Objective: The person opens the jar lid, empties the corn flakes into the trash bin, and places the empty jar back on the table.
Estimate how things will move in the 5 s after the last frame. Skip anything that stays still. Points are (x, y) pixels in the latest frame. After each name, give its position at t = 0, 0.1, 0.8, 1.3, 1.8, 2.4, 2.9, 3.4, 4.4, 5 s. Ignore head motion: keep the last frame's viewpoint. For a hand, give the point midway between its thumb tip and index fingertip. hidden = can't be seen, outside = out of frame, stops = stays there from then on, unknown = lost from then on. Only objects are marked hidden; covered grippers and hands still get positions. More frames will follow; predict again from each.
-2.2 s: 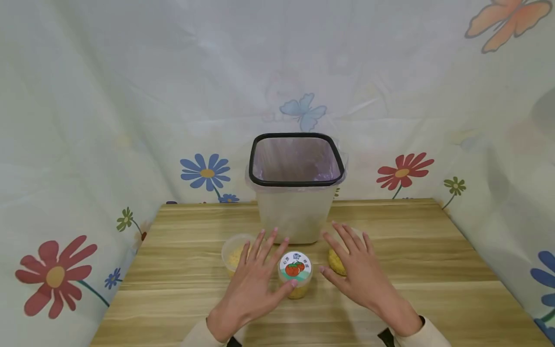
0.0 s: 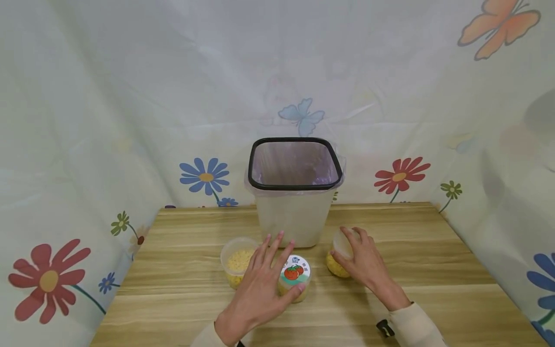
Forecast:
clear plastic jar of corn flakes: (340, 260) (340, 260) (335, 246) (329, 242) (315, 241) (297, 246) (288, 250) (286, 251) (286, 254) (288, 256)
translucent round jar lid: (346, 244) (346, 244) (346, 237) (345, 235) (334, 233) (315, 236) (302, 242) (299, 244) (302, 247) (305, 250)
left hand: (302, 260) (302, 259) (300, 256) (303, 254) (302, 252) (302, 247) (298, 243) (295, 243) (295, 248) (296, 249)
right hand: (339, 237) (339, 236) (339, 230) (337, 227) (326, 225) (307, 228) (295, 234) (291, 234) (297, 237) (297, 242)

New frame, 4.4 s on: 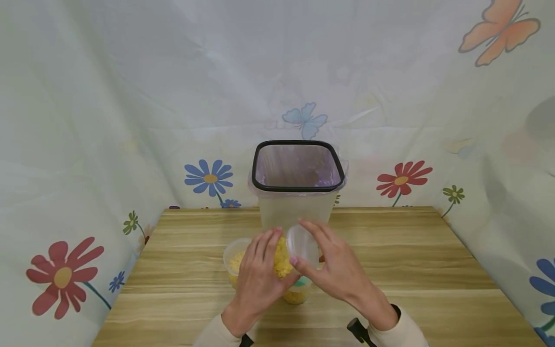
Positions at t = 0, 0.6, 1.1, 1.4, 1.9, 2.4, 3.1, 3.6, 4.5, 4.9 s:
translucent round jar lid: (304, 248) (306, 251) (306, 252) (307, 253) (305, 256) stops
right hand: (299, 237) (299, 243) (300, 247) (300, 249) (299, 256) (300, 262) (302, 242) (300, 246) (303, 263) (306, 258)

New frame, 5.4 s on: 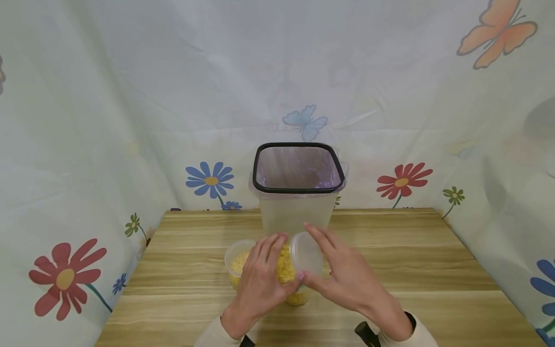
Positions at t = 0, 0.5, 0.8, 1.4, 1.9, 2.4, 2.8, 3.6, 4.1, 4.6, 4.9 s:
right hand: (305, 245) (300, 248) (301, 255) (305, 265) (307, 249) (301, 248) (302, 252) (303, 256) (303, 244) (301, 248) (302, 253)

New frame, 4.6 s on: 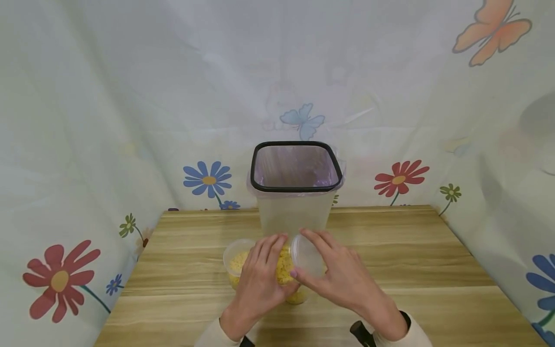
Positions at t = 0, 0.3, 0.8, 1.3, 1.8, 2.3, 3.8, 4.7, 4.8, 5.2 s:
clear plastic jar of corn flakes: (288, 262) (289, 262) (288, 262) (288, 261) (288, 260) (288, 262) (285, 256) (281, 254) stops
translucent round jar lid: (307, 256) (308, 257) (307, 257) (308, 255) (308, 255) (307, 256) (357, 255) (362, 276) stops
left hand: (299, 256) (300, 253) (296, 256) (297, 256) (297, 255) (299, 254) (294, 250) (290, 249) stops
right hand: (299, 247) (300, 252) (302, 263) (303, 241) (300, 242) (299, 253) (349, 249) (355, 270) (355, 271) (356, 276)

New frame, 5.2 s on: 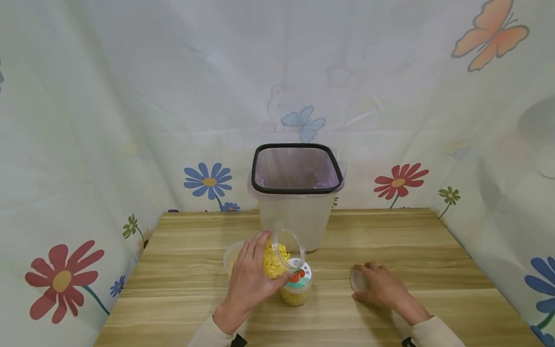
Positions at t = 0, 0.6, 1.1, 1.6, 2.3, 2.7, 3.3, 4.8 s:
clear plastic jar of corn flakes: (279, 256) (275, 256) (271, 254) (265, 244) (260, 225) (259, 216) (256, 202) (253, 173)
left hand: (287, 250) (282, 251) (279, 249) (273, 240) (268, 222) (266, 213) (263, 199) (261, 170)
right hand: (356, 278) (351, 269) (341, 261) (336, 245) (339, 207) (338, 192) (333, 171) (336, 166)

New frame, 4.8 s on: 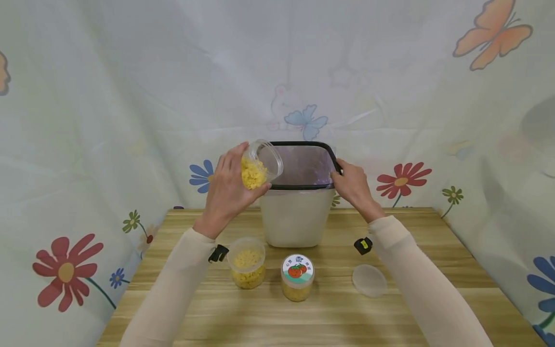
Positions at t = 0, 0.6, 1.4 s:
clear plastic jar of corn flakes: (257, 169) (262, 154) (266, 149)
left hand: (264, 165) (270, 152) (274, 147)

